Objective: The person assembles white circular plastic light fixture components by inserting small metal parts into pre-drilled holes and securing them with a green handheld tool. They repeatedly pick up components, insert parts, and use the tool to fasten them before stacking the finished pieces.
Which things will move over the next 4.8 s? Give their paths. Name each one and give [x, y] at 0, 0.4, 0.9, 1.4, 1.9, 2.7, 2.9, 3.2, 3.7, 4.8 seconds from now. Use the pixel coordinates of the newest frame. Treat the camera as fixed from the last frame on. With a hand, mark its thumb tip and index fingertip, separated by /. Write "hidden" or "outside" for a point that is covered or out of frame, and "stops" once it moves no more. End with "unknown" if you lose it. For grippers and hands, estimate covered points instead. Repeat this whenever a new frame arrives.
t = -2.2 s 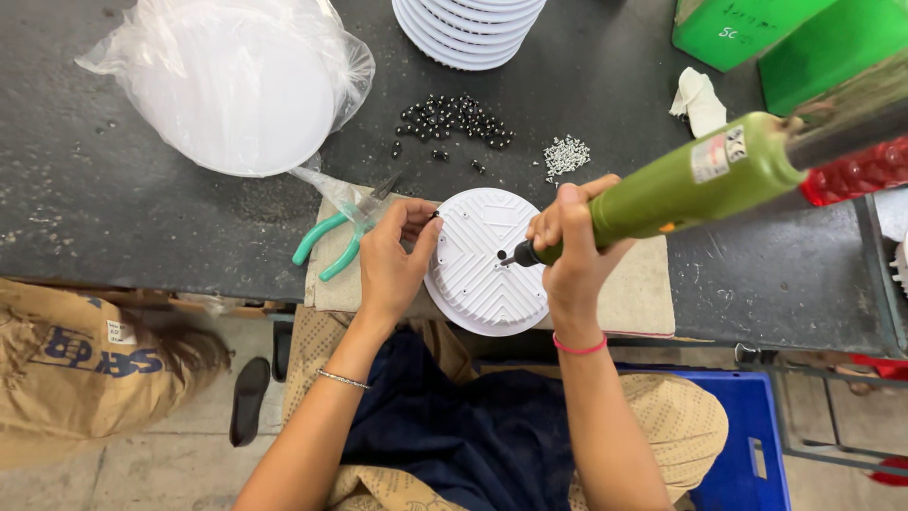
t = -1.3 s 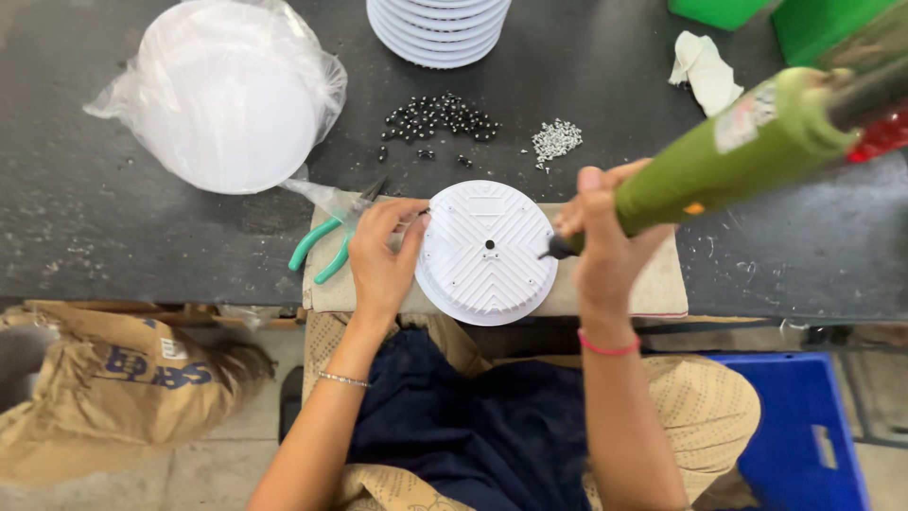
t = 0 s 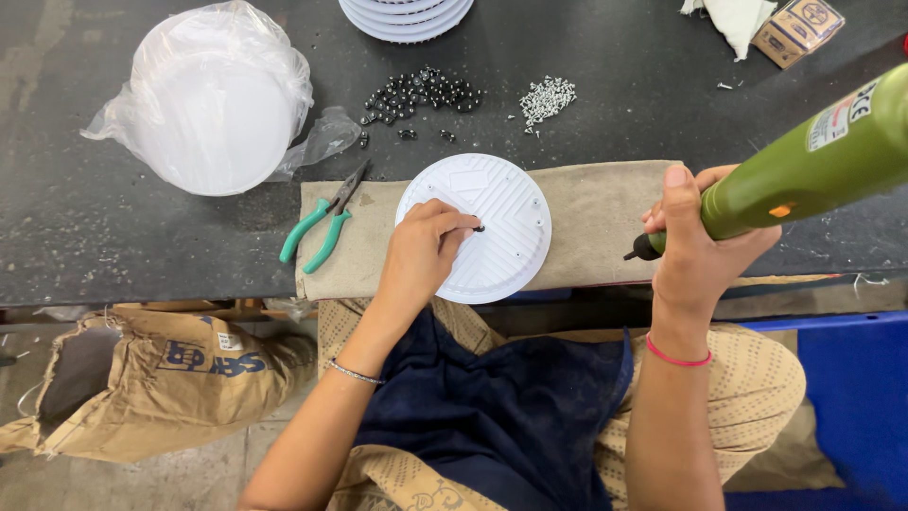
green electric screwdriver: [794, 170] [753, 157] [534, 108] [508, 121] [475, 112] [497, 124] [492, 125] [473, 129] [471, 107] outside
white round ribbed fixture housing: [474, 229] [474, 229] [474, 229] [474, 229] [474, 229] [474, 229] [474, 229] [474, 229] [474, 229] [422, 262]
small black clip with screws: [478, 227] [480, 230] [484, 230] [488, 229] [488, 232] [478, 231] [478, 231] [478, 231] [478, 231] [436, 266]
left hand: [463, 233]/[475, 222] [471, 240]/[475, 226] [481, 243]/[478, 227] [485, 243]/[482, 231] [485, 246]/[484, 234] [508, 267]/[451, 188] [509, 268]/[446, 183] [508, 270]/[441, 181] [505, 263]/[429, 174] [388, 322]/[396, 298]
right hand: [678, 170]/[686, 196] [655, 157]/[670, 180] [519, 131]/[535, 147] [517, 137]/[533, 153] [506, 147]/[521, 157] [516, 141]/[531, 156] [515, 141]/[529, 156] [511, 148]/[528, 159] [492, 134]/[507, 146] [591, 164]/[562, 167]

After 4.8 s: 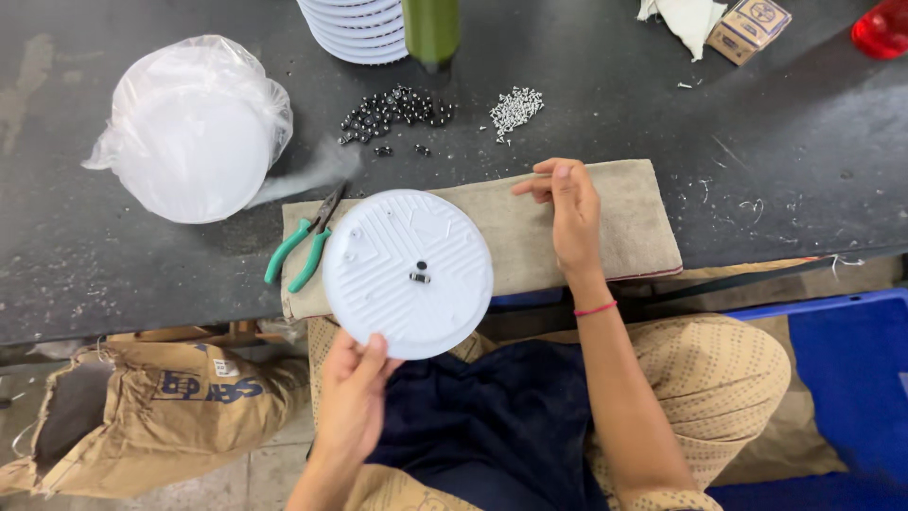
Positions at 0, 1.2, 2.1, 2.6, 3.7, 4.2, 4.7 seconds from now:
white round ribbed fixture housing: [407, 274] [469, 233] stops
white diffuser disc: hidden hidden [232, 149] [268, 193] [433, 325] [452, 317] [475, 290]
left hand: [376, 335]/[383, 311] [310, 218]/[302, 185] [253, 195]/[220, 193] [237, 213]/[191, 211] [362, 324]/[366, 291] [374, 318]/[373, 287] [406, 301]/[400, 261]
right hand: [561, 168]/[536, 173] [589, 161]/[571, 162] [589, 160]/[571, 162] [594, 158]/[577, 159] [500, 347]/[502, 320] [529, 334]/[528, 307] [555, 300]/[557, 273]

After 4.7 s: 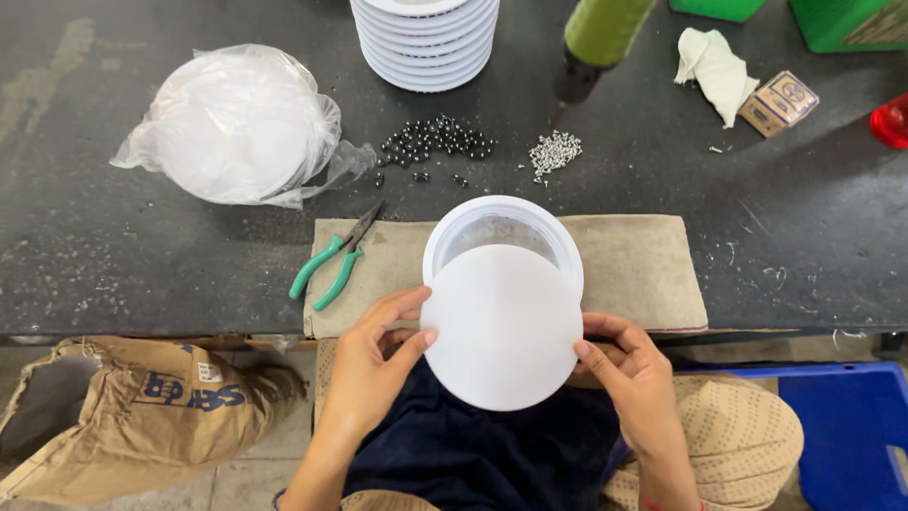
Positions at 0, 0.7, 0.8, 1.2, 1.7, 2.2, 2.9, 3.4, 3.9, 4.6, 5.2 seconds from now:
white round ribbed fixture housing: [502, 234] [502, 234] [502, 234] [502, 234] [502, 234] [502, 234] [502, 234] [502, 234] [495, 292] [507, 335] [498, 348]
white diffuser disc: [501, 328] [504, 278] [504, 275] [503, 267] [504, 268] [503, 270] [503, 270] [503, 270] [497, 293] hidden hidden
left hand: [433, 333]/[430, 291] [457, 298]/[440, 249] [455, 298]/[440, 248] [458, 301]/[444, 246] [455, 300]/[448, 255] [463, 325]/[464, 316] outside [409, 283]/[409, 271] [470, 280]/[420, 255] [479, 360]/[502, 335] [470, 378]/[497, 358]
right hand: [579, 346]/[580, 318] [573, 297]/[578, 270] [573, 297]/[578, 269] [572, 295]/[580, 268] [564, 291]/[567, 267] [589, 300]/[594, 281] [602, 310]/[603, 289] [591, 285]/[595, 269] [563, 302]/[581, 274] [540, 355]/[536, 320] [524, 374]/[527, 336]

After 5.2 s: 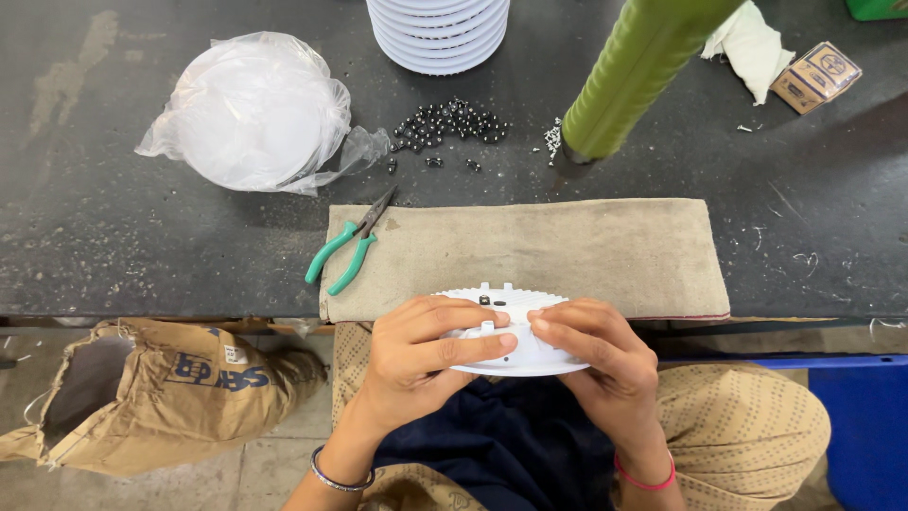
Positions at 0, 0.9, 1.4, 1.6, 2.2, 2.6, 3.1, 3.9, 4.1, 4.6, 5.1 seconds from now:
white round ribbed fixture housing: [508, 332] [508, 333] [507, 333] [510, 330] [505, 290] [487, 275] [542, 305] [535, 306] [526, 311] [515, 311] [507, 306]
small silver screw: hidden hidden hidden hidden hidden hidden hidden [609, 202] [563, 299] [523, 328] [519, 317]
left hand: [481, 362]/[508, 342] [478, 362]/[507, 342] [480, 366]/[507, 344] [483, 364]/[511, 344] [478, 314]/[474, 286] [461, 292]/[454, 264] [490, 331]/[531, 311] [501, 335]/[522, 299] [497, 338]/[513, 292] [492, 335]/[511, 286] [500, 329]/[508, 279]
right hand: [535, 359]/[539, 321] [536, 359]/[542, 322] [536, 359]/[542, 322] [536, 355]/[542, 318] [505, 312]/[588, 248] [502, 299]/[568, 252] [587, 188]/[591, 177] [624, 203]/[618, 195] [586, 309]/[572, 290] [551, 337]/[527, 325] [547, 325]/[523, 310]

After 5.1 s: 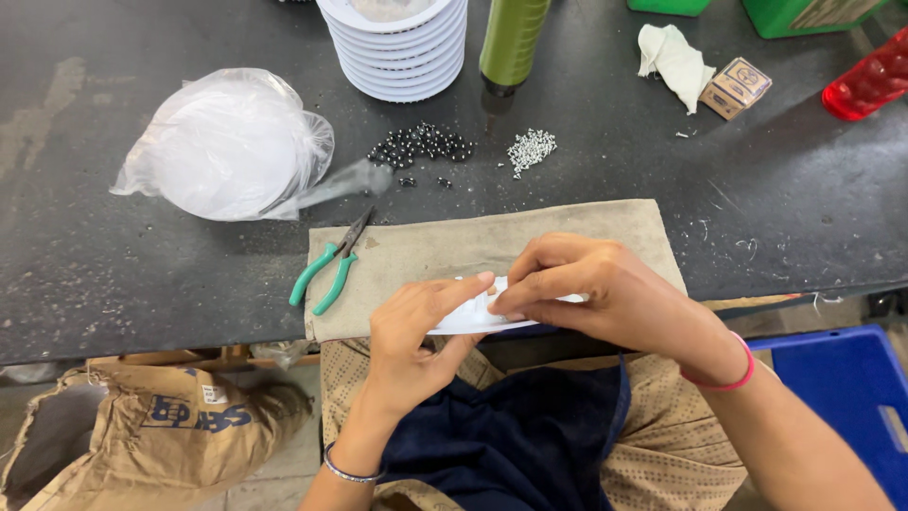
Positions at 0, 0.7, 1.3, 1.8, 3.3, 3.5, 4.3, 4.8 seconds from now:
green electric screwdriver: [514, 43] [748, 58] [777, 230] [759, 231] [479, 23] stops
white round ribbed fixture housing: [485, 305] [507, 299] [506, 302] [499, 301] [458, 286] [470, 279] [468, 330] [468, 330]
left hand: [481, 329]/[484, 279] [481, 326]/[488, 294] [488, 326]/[495, 299] [488, 323]/[484, 274] [401, 297]/[385, 261] [392, 292]/[399, 261] [445, 360]/[466, 345] [440, 363]/[463, 347]
right hand: [523, 318]/[500, 306] [631, 65]/[634, 127] [677, 222]/[669, 270] [642, 229]/[646, 271] [816, 230]/outside [532, 319]/[577, 265] [532, 353]/[490, 311] [528, 357]/[486, 313]

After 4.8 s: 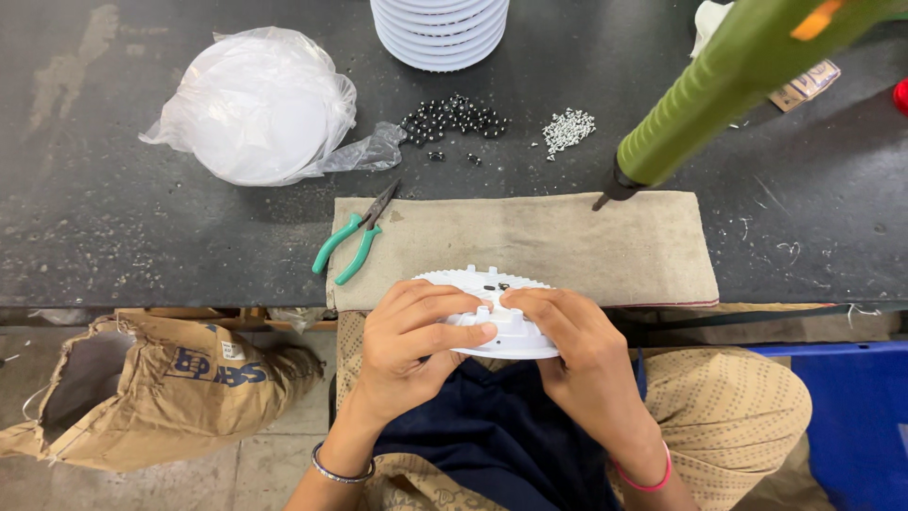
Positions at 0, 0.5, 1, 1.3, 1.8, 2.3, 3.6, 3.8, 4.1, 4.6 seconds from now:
green electric screwdriver: [731, 82] [731, 82] [731, 82] [731, 82] [731, 82] [731, 82] [731, 82] [731, 20] [818, 257] [844, 212]
white round ribbed fixture housing: [491, 314] [491, 307] [519, 304] [516, 303] [520, 301] [499, 301] [522, 296] stops
small silver screw: hidden hidden hidden hidden [601, 210] [506, 313] [510, 306] [513, 309] stops
left hand: [460, 344]/[486, 331] [483, 346]/[503, 325] [475, 329]/[514, 309] [470, 331]/[509, 309] [474, 326]/[506, 302] [480, 320]/[481, 275] [489, 318]/[488, 293] [488, 321]/[490, 299] [494, 321]/[495, 296] [500, 319]/[498, 295]
right hand: [548, 346]/[511, 298] [533, 349]/[516, 293] [552, 161]/[552, 150] [536, 147]/[535, 142] [611, 203]/[609, 196] [525, 319]/[509, 305] [633, 119]/[714, 23] [632, 39]/[658, 29] outside/[817, 234] [757, 220]/[724, 260]

